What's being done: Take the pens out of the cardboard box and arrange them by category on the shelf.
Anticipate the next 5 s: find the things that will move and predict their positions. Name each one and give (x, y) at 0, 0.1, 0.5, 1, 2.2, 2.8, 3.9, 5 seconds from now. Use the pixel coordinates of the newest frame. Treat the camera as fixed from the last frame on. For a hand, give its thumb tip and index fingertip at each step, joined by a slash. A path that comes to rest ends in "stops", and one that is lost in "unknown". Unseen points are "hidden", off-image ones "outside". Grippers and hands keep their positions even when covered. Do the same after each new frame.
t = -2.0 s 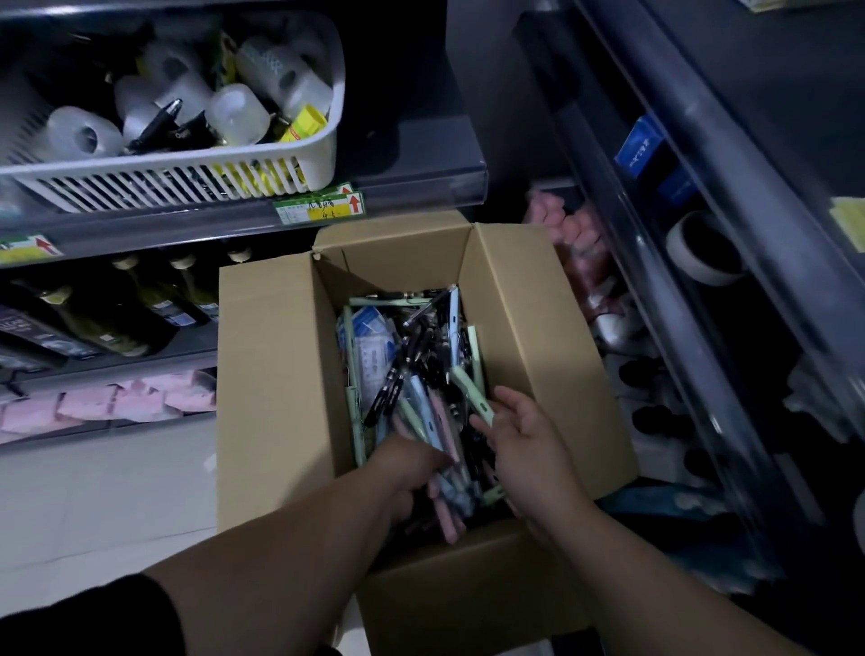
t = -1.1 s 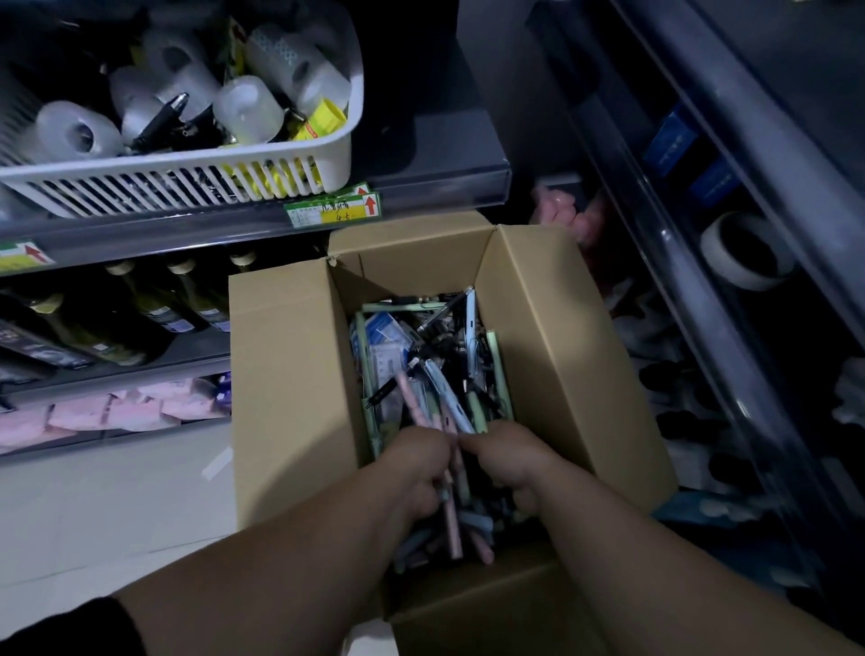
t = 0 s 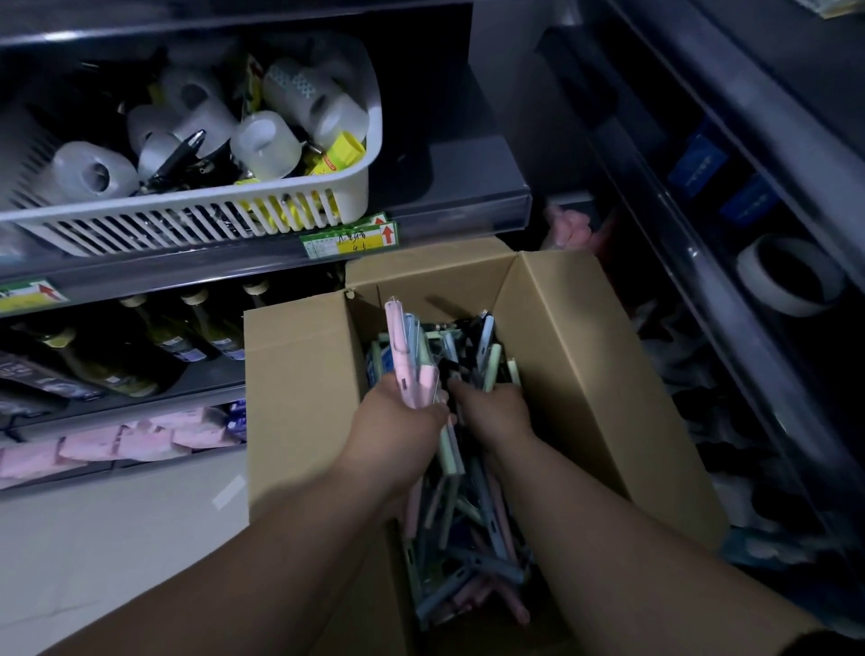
bunch of pastel pens: (416, 385) (406, 379) (399, 364) (400, 364) hidden hidden hidden hidden
pastel green pen: (489, 376) (483, 370) (462, 368) (498, 354) hidden hidden hidden hidden
left hand: (445, 403)/(437, 388) (438, 398)/(430, 382) (425, 380)/(419, 369) (432, 390)/(421, 372) unknown
right hand: (440, 378)/(463, 389) (437, 370)/(449, 385) (454, 320)/(444, 359) (441, 390)/(439, 396) unknown

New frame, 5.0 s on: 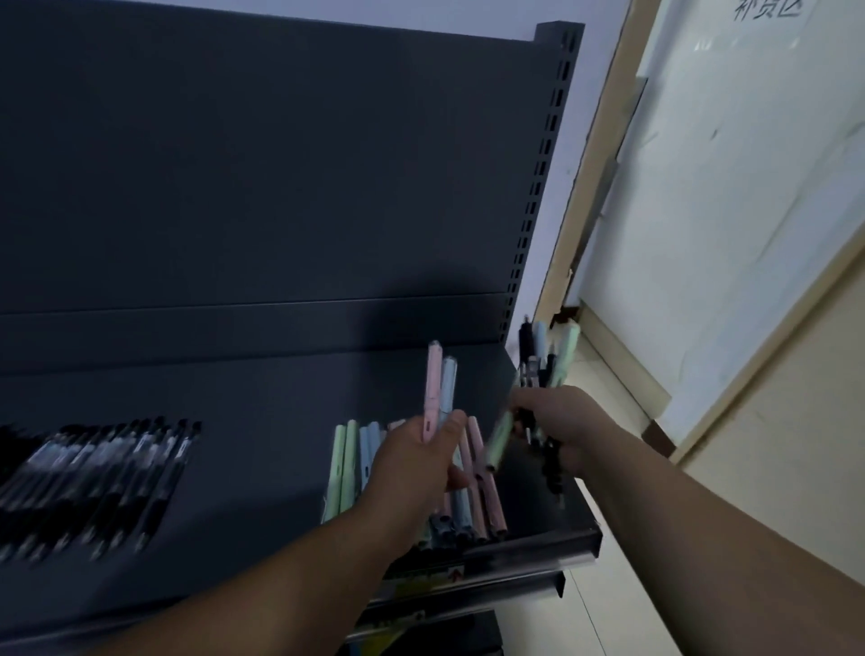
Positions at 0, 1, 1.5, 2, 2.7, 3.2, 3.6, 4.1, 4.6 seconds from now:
bunch of pastel pens: (438, 408) (450, 414) (460, 421) (479, 443) (482, 467) (482, 483) (482, 476) stops
bunch of black pens: (537, 399) (539, 396) (533, 407) (578, 413) (519, 417) (524, 424) (531, 427) (518, 403) (463, 418)
pastel green pen: (560, 368) (568, 362) (557, 366) (603, 376) (537, 394) (544, 402) (557, 401) (543, 378) (486, 394)
pastel blue pen: (541, 352) (545, 343) (531, 348) (576, 355) (514, 380) (522, 386) (532, 380) (512, 357) (445, 361)
left hand: (454, 407)/(460, 433) (456, 414)/(465, 440) (453, 427)/(456, 427) (471, 421)/(479, 419) (472, 425)/(490, 410) (506, 439)/(489, 400) (522, 532)/(518, 446) (498, 390)/(476, 386) (460, 374)/(474, 393)
right hand: (509, 413)/(513, 416) (499, 391)/(513, 387) (495, 396)/(498, 382) (537, 407)/(545, 400) (506, 439)/(509, 428) (518, 450)/(516, 437) (514, 440)/(514, 431) (495, 397)/(496, 403) (452, 403)/(435, 419)

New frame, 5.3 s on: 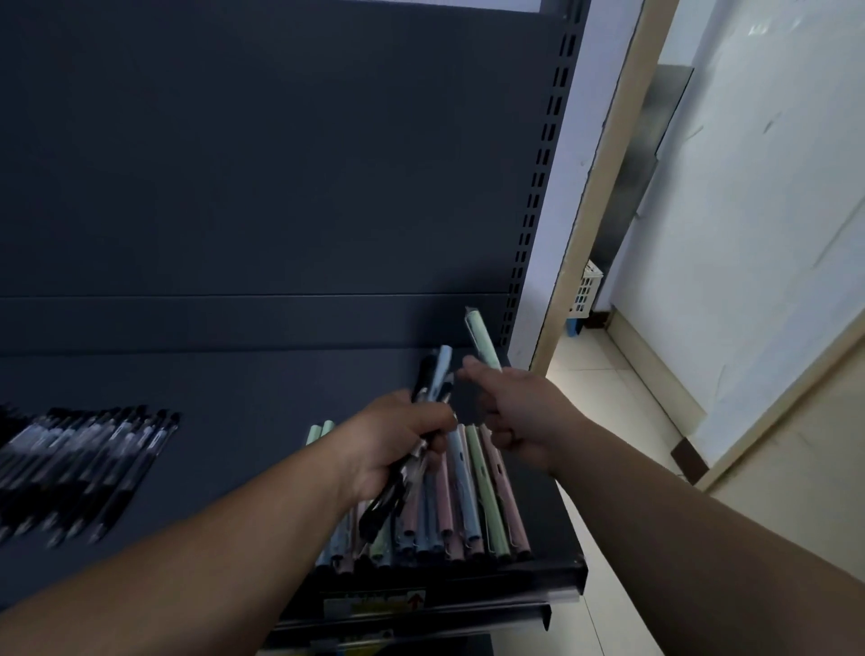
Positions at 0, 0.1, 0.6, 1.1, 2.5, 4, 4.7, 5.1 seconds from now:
bunch of black pens: (408, 453) (413, 455) (404, 450) (400, 439) (420, 444) (433, 446) (129, 424) outside
pastel green pen: (488, 352) (482, 344) (526, 316) (525, 330) (482, 397) (518, 449) stops
pastel blue pen: (439, 379) (458, 381) (473, 370) (473, 390) (473, 387) (501, 453) stops
left hand: (452, 426)/(447, 413) (462, 432)/(463, 419) (453, 430)/(452, 421) (455, 400)/(443, 415) (478, 408)/(474, 423) (482, 424)/(469, 432) (136, 350)/(154, 358) outside
right hand: (461, 359)/(458, 383) (457, 358)/(469, 378) (501, 323)/(494, 334) (496, 341)/(487, 349) (476, 392)/(475, 384) (467, 364)/(464, 386) (260, 319)/(255, 336) outside

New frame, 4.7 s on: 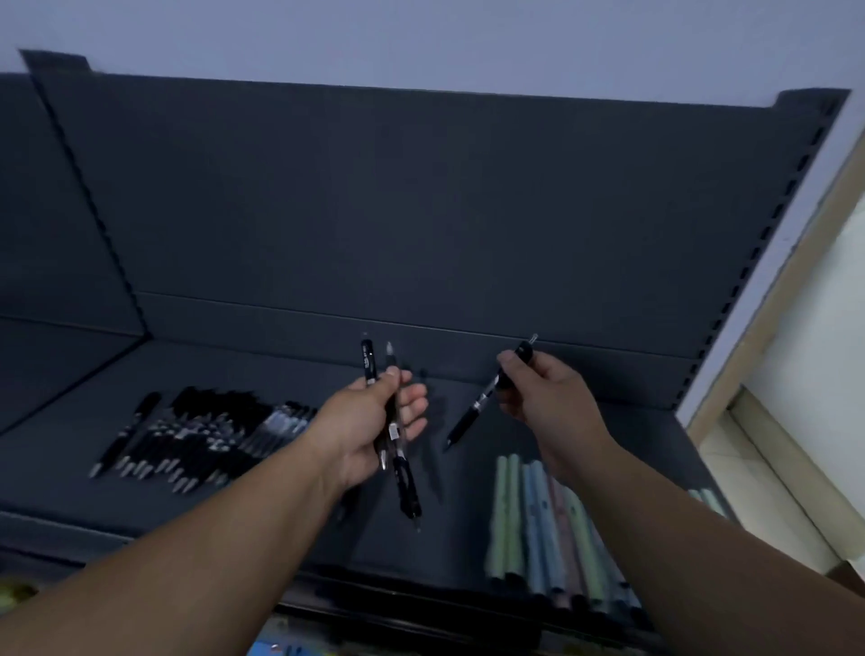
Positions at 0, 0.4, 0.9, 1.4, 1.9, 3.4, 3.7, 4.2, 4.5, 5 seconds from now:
bunch of black pens: (389, 426) (163, 347) (207, 354) (212, 363) (266, 377) (307, 386) (164, 379) (15, 378) (23, 369) (44, 411)
left hand: (400, 366)/(413, 374) (201, 305)/(221, 304) (192, 322)/(211, 323) (243, 351)/(256, 362) (314, 366)/(319, 384) (321, 379)/(331, 395) (210, 361)/(214, 389) (91, 362)/(90, 380) (92, 355)/(104, 377) (114, 412)/(112, 415)
right hand: (501, 354)/(499, 369) (225, 392)/(233, 411) (278, 321)/(292, 332) (255, 327)/(262, 356) (299, 397)/(298, 384) (348, 340)/(337, 355) (216, 327)/(226, 356) (129, 330)/(126, 357) (110, 351)/(106, 359) (126, 388)/(123, 393)

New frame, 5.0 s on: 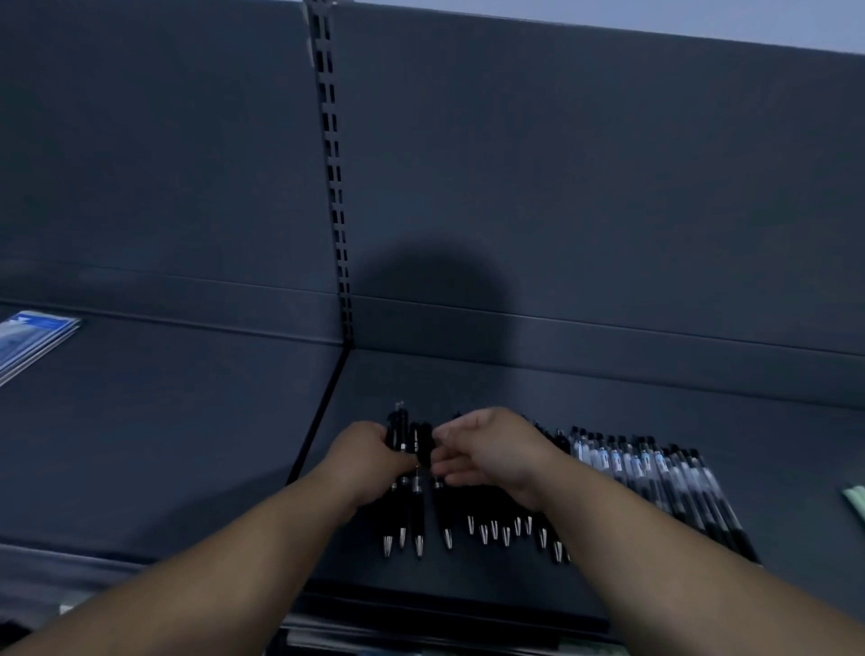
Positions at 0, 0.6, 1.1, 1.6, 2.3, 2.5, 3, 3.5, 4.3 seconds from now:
bunch of black pens: (406, 480) (429, 478) (429, 492) (432, 486) (433, 470) (429, 464) (432, 465) hidden hidden
left hand: (416, 458)/(409, 460) (453, 482)/(432, 426) (429, 563)/(446, 452) (433, 545)/(443, 449) (430, 486)/(433, 439) (424, 470)/(430, 428) outside/(205, 597) outside outside
right hand: (440, 432)/(431, 437) (478, 541)/(498, 426) (446, 532)/(442, 452) (442, 531)/(447, 438) (441, 527)/(444, 444) (434, 510)/(446, 442) (311, 554)/(313, 504) outside outside

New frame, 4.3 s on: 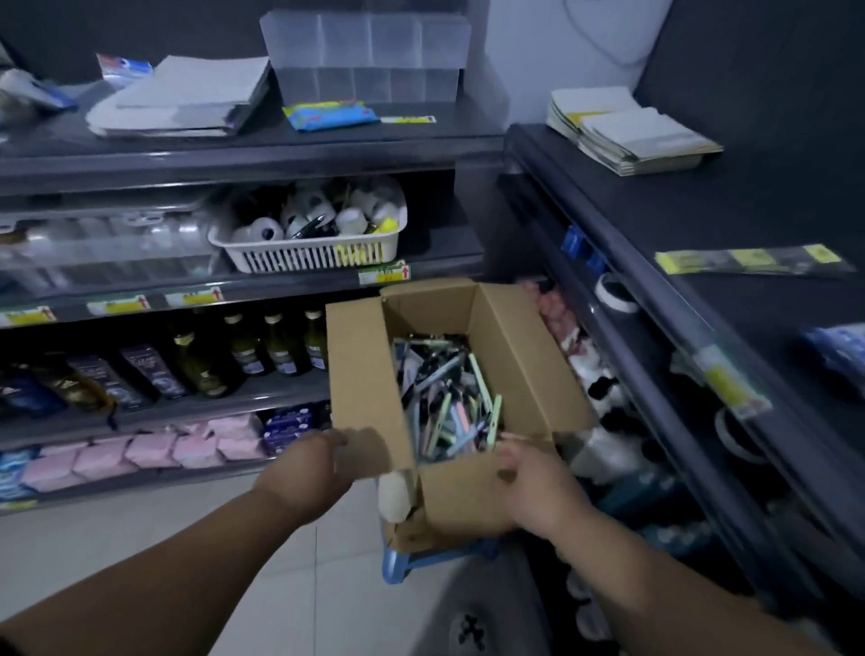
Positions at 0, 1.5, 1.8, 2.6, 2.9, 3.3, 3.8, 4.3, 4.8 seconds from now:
bunch of blue, pink and black pens: hidden (434, 379) (420, 386) (433, 396) (434, 391) (438, 388) (440, 352) (442, 329) (474, 304)
bunch of green and black pens: hidden (488, 400) (466, 383) (470, 388) (470, 394) (468, 394) (475, 366) (495, 335) (540, 321)
left hand: (353, 468)/(348, 433) (444, 373)/(434, 377) (429, 391)/(409, 382) (440, 396)/(423, 399) (443, 375)/(450, 394) (457, 371)/(448, 393) (453, 343)/(446, 348) (461, 320)/(455, 321) (499, 297)/(496, 287)
right hand: (487, 476)/(491, 449) (479, 395)/(481, 399) (446, 385)/(477, 386) (454, 397)/(456, 395) (451, 402)/(449, 395) (444, 398)/(442, 393) (456, 363)/(448, 358) (479, 322)/(479, 328) (525, 301)/(516, 308)

